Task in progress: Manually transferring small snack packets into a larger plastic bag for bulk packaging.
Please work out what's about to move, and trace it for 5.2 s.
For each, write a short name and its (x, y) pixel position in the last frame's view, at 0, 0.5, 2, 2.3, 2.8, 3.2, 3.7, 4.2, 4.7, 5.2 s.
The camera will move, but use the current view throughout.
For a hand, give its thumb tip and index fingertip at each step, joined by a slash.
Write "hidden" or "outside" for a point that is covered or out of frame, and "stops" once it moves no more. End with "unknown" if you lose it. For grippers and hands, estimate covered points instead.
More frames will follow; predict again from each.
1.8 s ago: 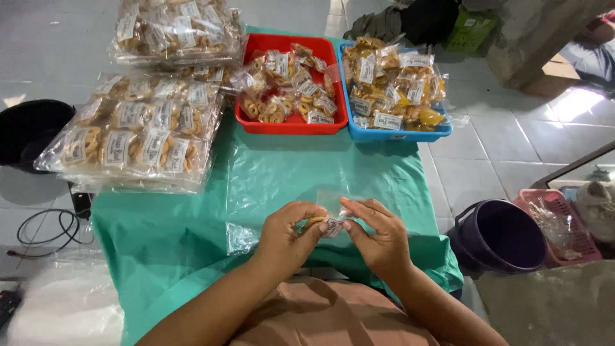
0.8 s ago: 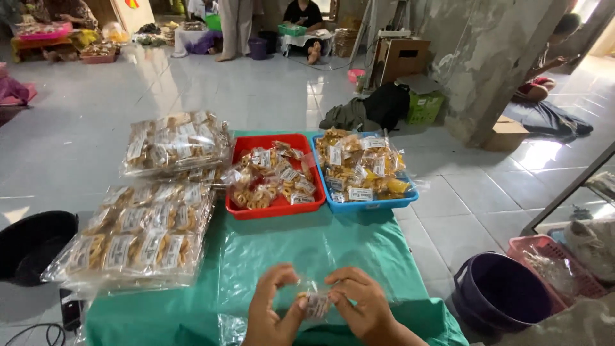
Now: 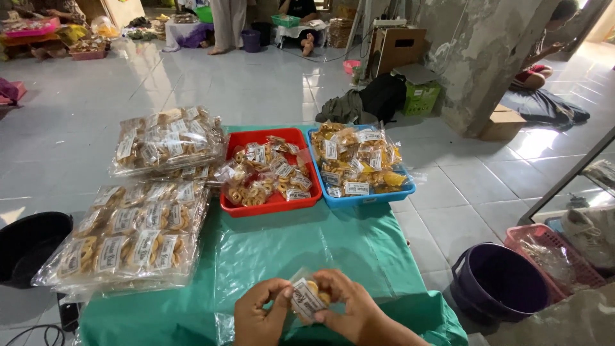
large clear plastic bag: (300, 272) (300, 272) (294, 270) (292, 272) (286, 271) (266, 269) (256, 280) (255, 293) (270, 298) (283, 293)
small labeled ring snack packet: (308, 299) (307, 295) (397, 257) (363, 286) (356, 280) (317, 320) (334, 329) (331, 275) (297, 279) (299, 294)
left hand: (287, 288)/(291, 290) (307, 300)/(305, 286) (302, 296)/(294, 270) (298, 296)/(291, 273) (299, 286)/(289, 267) (318, 261)/(304, 266) (297, 273)/(301, 267) (308, 281)/(297, 246) (333, 295)/(328, 249) (362, 303)/(363, 254)
right hand: (315, 314)/(311, 282) (324, 292)/(318, 277) (411, 254)/(401, 239) (372, 277)/(358, 270) (365, 274)/(354, 261) (331, 314)/(313, 285) (336, 310)/(314, 295) (338, 283)/(352, 274) (341, 298)/(321, 291) (379, 286)/(350, 283)

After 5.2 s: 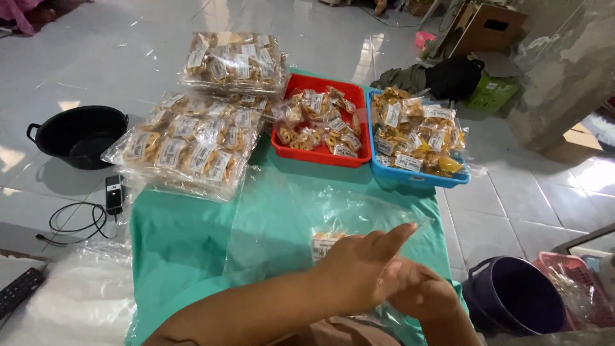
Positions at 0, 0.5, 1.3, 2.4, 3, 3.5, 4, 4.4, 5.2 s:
large clear plastic bag: (317, 240) (331, 234) (341, 245) (388, 271) (396, 279) (392, 280) (396, 289) (395, 283) (318, 230)
small labeled ring snack packet: (327, 247) (332, 238) (307, 191) (348, 234) (348, 241) (346, 249) (340, 244) (339, 227) (273, 178)
left hand: (397, 272)/(414, 227) (398, 277)/(425, 232) (361, 275)/(447, 312) (330, 249)/(325, 204) (338, 249)/(336, 234) (318, 253)/(315, 233) (341, 262)/(344, 248) (337, 242)/(340, 233) (274, 183)/(273, 187)
right hand: (407, 263)/(379, 252) (380, 274)/(372, 275) (350, 208)/(326, 185) (410, 275)/(380, 242) (391, 286)/(362, 271) (380, 280)/(358, 267) (382, 291)/(358, 268) (382, 272)/(359, 244) (429, 257)/(387, 255)

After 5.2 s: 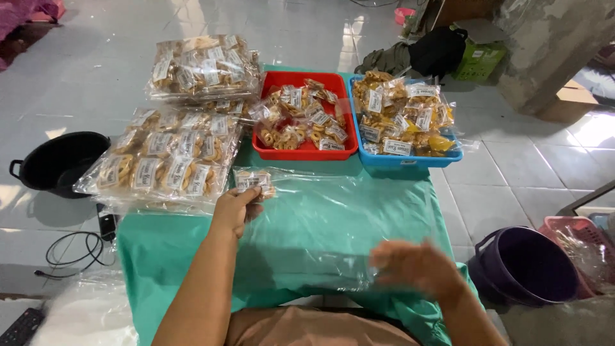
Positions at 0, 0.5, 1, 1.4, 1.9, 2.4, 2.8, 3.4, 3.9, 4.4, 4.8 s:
large clear plastic bag: (309, 229) (331, 231) (317, 226) (315, 220) (308, 222) (312, 222) (309, 225) (302, 224) stops
small labeled ring snack packet: (254, 184) (266, 181) (256, 180) (254, 178) (252, 179) (250, 179) (244, 178) (244, 181) (249, 189) stops
small labeled ring snack packet: (288, 137) (288, 137) (288, 137) (288, 137) (288, 137) (288, 137) (285, 141) (316, 151) (317, 222) (315, 237) (339, 230)
left hand: (257, 187)/(258, 192) (268, 181)/(238, 161) (292, 200)/(276, 177) (290, 200)/(274, 179) (290, 200)/(274, 179) (290, 201)/(271, 175) (285, 195)/(263, 172) (289, 192)/(287, 181) (320, 208)/(323, 196) (321, 211)/(323, 198) (334, 225)/(330, 218)
right hand: (421, 244)/(379, 247) (407, 228)/(392, 232) (406, 225)/(390, 228) (388, 214)/(389, 193) (316, 212)/(313, 194) (395, 184)/(401, 174) (293, 156)/(292, 152) (359, 139)/(336, 132) (364, 224)/(342, 198) (337, 254)/(333, 240) (365, 217)/(364, 194)

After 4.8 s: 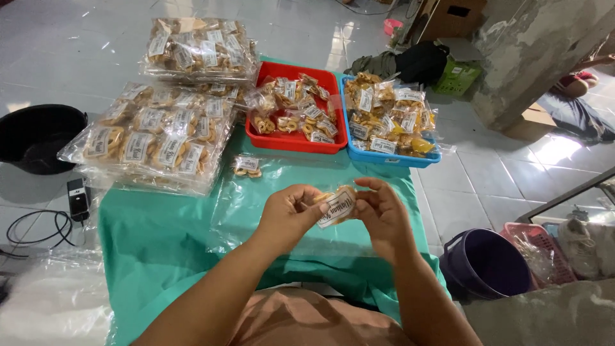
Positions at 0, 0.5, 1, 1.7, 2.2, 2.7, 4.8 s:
large clear plastic bag: (298, 207) (295, 207) (297, 206) (299, 206) (305, 210) (296, 215) (277, 227)
small labeled ring snack packet: (335, 207) (386, 186) (411, 187) (354, 200) (314, 188) (278, 188) (236, 190)
left hand: (327, 207)/(323, 200) (345, 227)/(342, 203) (345, 233)/(339, 214) (353, 238)/(354, 210) (358, 264)/(368, 219) (337, 262)/(341, 224) (287, 253)/(290, 233)
right hand: (355, 202)/(356, 181) (402, 188)/(412, 169) (426, 188)/(425, 178) (365, 200)/(355, 192) (347, 186)/(328, 182) (318, 201)/(295, 181) (274, 217)/(258, 202)

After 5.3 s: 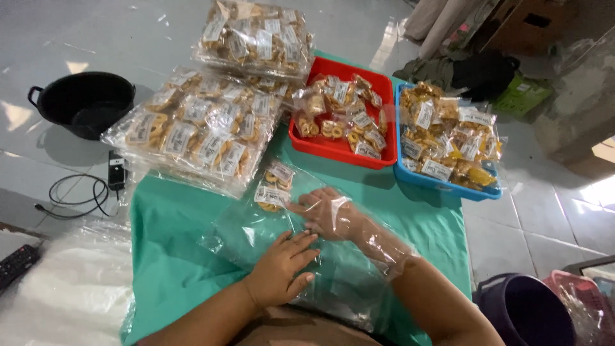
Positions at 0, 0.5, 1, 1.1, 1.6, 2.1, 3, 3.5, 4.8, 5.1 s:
large clear plastic bag: (309, 245) (312, 238) (316, 240) (317, 235) (327, 222) (324, 226) (331, 223) (331, 223) (329, 216) (331, 221)
small labeled ring snack packet: (272, 198) (272, 199) (274, 191) (276, 188) (287, 184) (288, 184) (300, 193) stops
small labeled ring snack packet: (366, 150) (366, 150) (366, 150) (366, 150) (366, 150) (367, 150) (324, 226) (353, 261) (421, 228) (404, 222)
left hand: (312, 275)/(319, 253) (311, 280)/(323, 254) (289, 232)/(283, 213) (297, 230)/(287, 208) (306, 226)/(294, 207) (300, 229)/(294, 206) (311, 208)/(314, 199) (346, 259)/(348, 225) (380, 265)/(380, 235) (385, 273)/(389, 239)
right hand: (303, 224)/(288, 205) (301, 221)/(294, 206) (344, 246)/(333, 222) (369, 242)/(358, 224) (442, 213)/(433, 201) (341, 147)/(347, 153) (339, 274)/(329, 252) (344, 269)/(343, 225) (426, 235)/(433, 215) (414, 216)/(404, 205)

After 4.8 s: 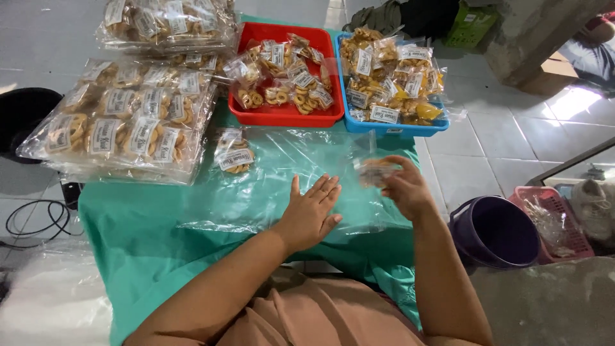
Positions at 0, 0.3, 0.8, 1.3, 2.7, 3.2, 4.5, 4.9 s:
large clear plastic bag: (283, 181) (288, 185) (292, 188) (309, 198) (286, 208) (282, 208) (277, 206) (276, 205)
small labeled ring snack packet: (234, 160) (234, 160) (234, 160) (234, 160) (234, 160) (234, 160) (223, 174) (211, 165)
small labeled ring snack packet: (375, 172) (358, 171) (318, 186) (294, 191) (253, 198) (238, 206) (220, 201) (220, 201)
left hand: (342, 215)/(339, 189) (346, 221)/(346, 190) (351, 223)/(351, 188) (373, 252)/(381, 210) (226, 220)/(228, 224) (225, 218)/(229, 223) (231, 221)/(235, 221) (232, 225)/(234, 222)
right hand: (383, 178)/(387, 158) (369, 163)/(359, 155) (336, 183)/(320, 172) (320, 189)/(295, 172) (276, 205)/(264, 196) (256, 207)/(255, 202) (262, 197)/(247, 188) (248, 193)/(234, 183)

